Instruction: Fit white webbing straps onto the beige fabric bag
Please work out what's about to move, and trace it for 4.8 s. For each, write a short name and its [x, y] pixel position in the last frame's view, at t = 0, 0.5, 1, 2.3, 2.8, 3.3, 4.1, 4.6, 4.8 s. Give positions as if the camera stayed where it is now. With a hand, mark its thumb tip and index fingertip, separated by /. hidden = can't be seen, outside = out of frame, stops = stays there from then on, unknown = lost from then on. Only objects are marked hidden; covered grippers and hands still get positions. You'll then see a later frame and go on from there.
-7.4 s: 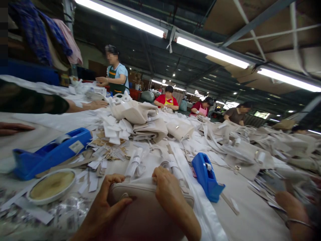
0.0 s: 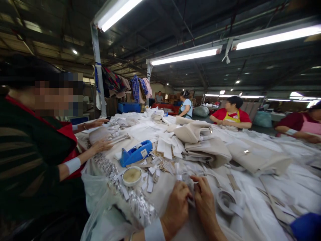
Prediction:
beige fabric bag: [201, 218] [201, 218] [201, 218] [201, 218] [201, 218] [201, 217] [204, 194] stops
coiled white webbing strap: [187, 186] [186, 182] [185, 181] [183, 183] [190, 180] [189, 175] [187, 184] stops
left hand: [184, 200]/[191, 198] [183, 179]/[181, 173] [184, 180]/[181, 179] [185, 180]/[184, 178] [190, 190]/[197, 182] [187, 191]/[199, 181] [229, 214]/[230, 210] [226, 208]/[227, 207] [222, 205]/[222, 204]
right hand: [196, 187]/[190, 182] [187, 190]/[184, 184] [187, 190]/[182, 186] [184, 194]/[181, 194] [196, 192]/[192, 189] [208, 223]/[198, 213] [237, 205]/[254, 203] unknown

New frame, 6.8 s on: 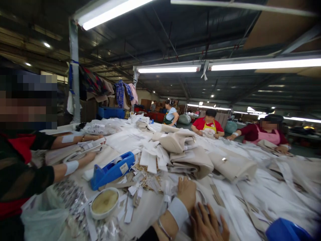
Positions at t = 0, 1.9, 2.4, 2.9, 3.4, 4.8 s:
coiled white webbing strap: [202, 202] hidden [209, 213] [218, 219] [217, 220] [212, 202]
thin beige rubber band: hidden hidden [203, 174] [218, 183] [211, 175] hidden

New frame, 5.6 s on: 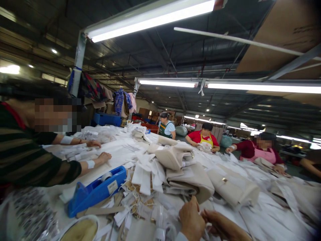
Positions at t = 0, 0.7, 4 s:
left hand: [202, 219]/[199, 210] [197, 205]/[195, 199] unknown
right hand: [204, 211]/[204, 218] [210, 213]/[209, 218] unknown

